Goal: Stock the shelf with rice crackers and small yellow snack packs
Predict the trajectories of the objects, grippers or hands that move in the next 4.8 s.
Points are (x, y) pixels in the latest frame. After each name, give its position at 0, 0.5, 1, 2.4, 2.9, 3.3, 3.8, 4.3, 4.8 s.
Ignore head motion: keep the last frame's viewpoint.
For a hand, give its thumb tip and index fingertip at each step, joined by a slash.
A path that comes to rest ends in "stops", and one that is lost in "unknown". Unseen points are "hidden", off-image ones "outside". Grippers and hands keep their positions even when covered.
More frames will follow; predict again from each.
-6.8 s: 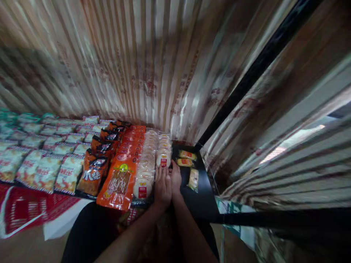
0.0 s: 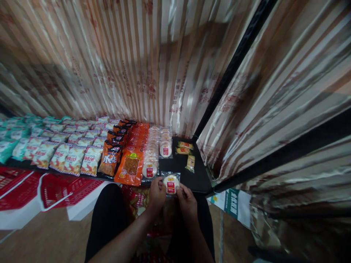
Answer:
round white rice cracker pack with red label: (171, 185) (171, 177) (169, 169) (166, 155) stops
left hand: (163, 185)/(163, 178) (166, 182)/(164, 173) (169, 177)/(166, 167) (168, 167)/(166, 159) (169, 167)/(168, 159) (168, 165)/(168, 159) (169, 166)/(169, 159) (172, 172)/(175, 165) (171, 187)/(175, 181)
right hand: (178, 187)/(177, 185) (177, 179)/(177, 176) (174, 170)/(174, 169) (171, 157)/(171, 156) (171, 158)/(173, 153) (170, 159)/(171, 153) (170, 159)/(170, 154) (175, 166)/(173, 162) (173, 180)/(170, 176)

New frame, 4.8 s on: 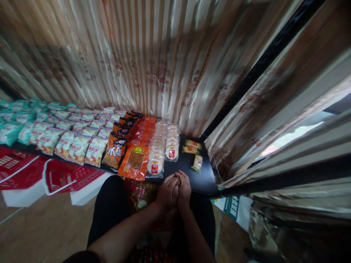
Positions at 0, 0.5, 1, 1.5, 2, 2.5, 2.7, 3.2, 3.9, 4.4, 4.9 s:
left hand: (177, 187)/(181, 180) (170, 213)/(173, 206) (165, 213)/(169, 210) (166, 212)/(168, 211) (161, 205)/(164, 208) (158, 199)/(160, 201) (158, 197)/(160, 199) (157, 197)/(158, 200) (158, 203)/(158, 195) (165, 211)/(165, 197) (167, 208)/(168, 196)
right hand: (179, 179)/(175, 175) (172, 204)/(170, 196) (170, 209)/(167, 203) (170, 206)/(166, 207) (171, 206)/(169, 199) (173, 203)/(175, 194) (173, 201)/(175, 193) (172, 204)/(173, 199) (177, 207)/(176, 201) (176, 205)/(177, 200) (175, 203)/(176, 199)

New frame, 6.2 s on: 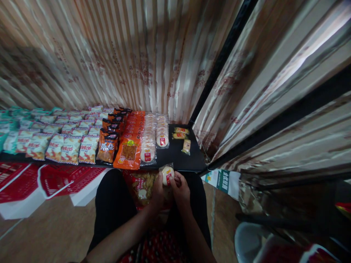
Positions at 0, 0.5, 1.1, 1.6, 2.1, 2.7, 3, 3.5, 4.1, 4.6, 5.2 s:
round white rice cracker pack with red label: (167, 176) (169, 172) (170, 161) (168, 155) (167, 150) (165, 147) (164, 146) stops
left hand: (160, 172)/(170, 176) (161, 169)/(165, 172) (166, 168)/(163, 159) (167, 166)/(161, 155) (168, 163)/(164, 153) (168, 163)/(166, 152) (168, 163)/(166, 152) (168, 162)/(166, 151) (168, 162)/(166, 151) stops
right hand: (171, 178)/(174, 172) (173, 174)/(176, 170) (175, 164)/(177, 160) (173, 157)/(175, 154) (172, 151)/(173, 149) (170, 148)/(170, 146) (169, 147)/(169, 145) stops

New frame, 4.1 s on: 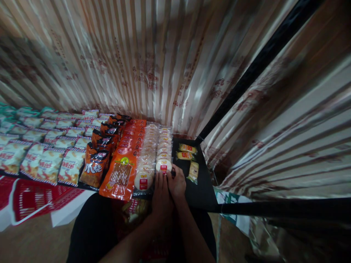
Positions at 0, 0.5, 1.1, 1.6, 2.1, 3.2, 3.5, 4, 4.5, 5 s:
round white rice cracker pack with red label: hidden hidden hidden hidden hidden hidden hidden (155, 221) (154, 228) (146, 242)
left hand: (168, 190)/(167, 174) (167, 189)/(166, 174) (167, 187)/(166, 173) (169, 197)/(170, 186) (160, 225)/(164, 212) (158, 217)/(159, 214) (158, 211)/(157, 202) (151, 210)/(152, 204) (147, 222)/(149, 215) (138, 242)/(140, 229)
right hand: (170, 171)/(170, 165) (169, 171)/(170, 166) (170, 172)/(171, 165) (175, 186)/(173, 180) (169, 218)/(168, 209) (166, 220)/(165, 210) (165, 214)/(170, 207) (159, 218)/(161, 212) (156, 225)/(155, 219) (149, 235)/(148, 235)

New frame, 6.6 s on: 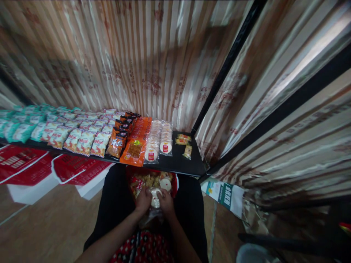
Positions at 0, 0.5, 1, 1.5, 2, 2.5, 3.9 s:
round white rice cracker pack with red label: (155, 197) (158, 193) (164, 185) (165, 176) (163, 173) (163, 169) (170, 167)
right hand: (157, 190)/(156, 190) (160, 189)/(161, 188) (167, 181)/(167, 179) (172, 170)/(167, 170) (165, 170)/(165, 168) (166, 170)/(165, 166) (173, 165)/(175, 165)

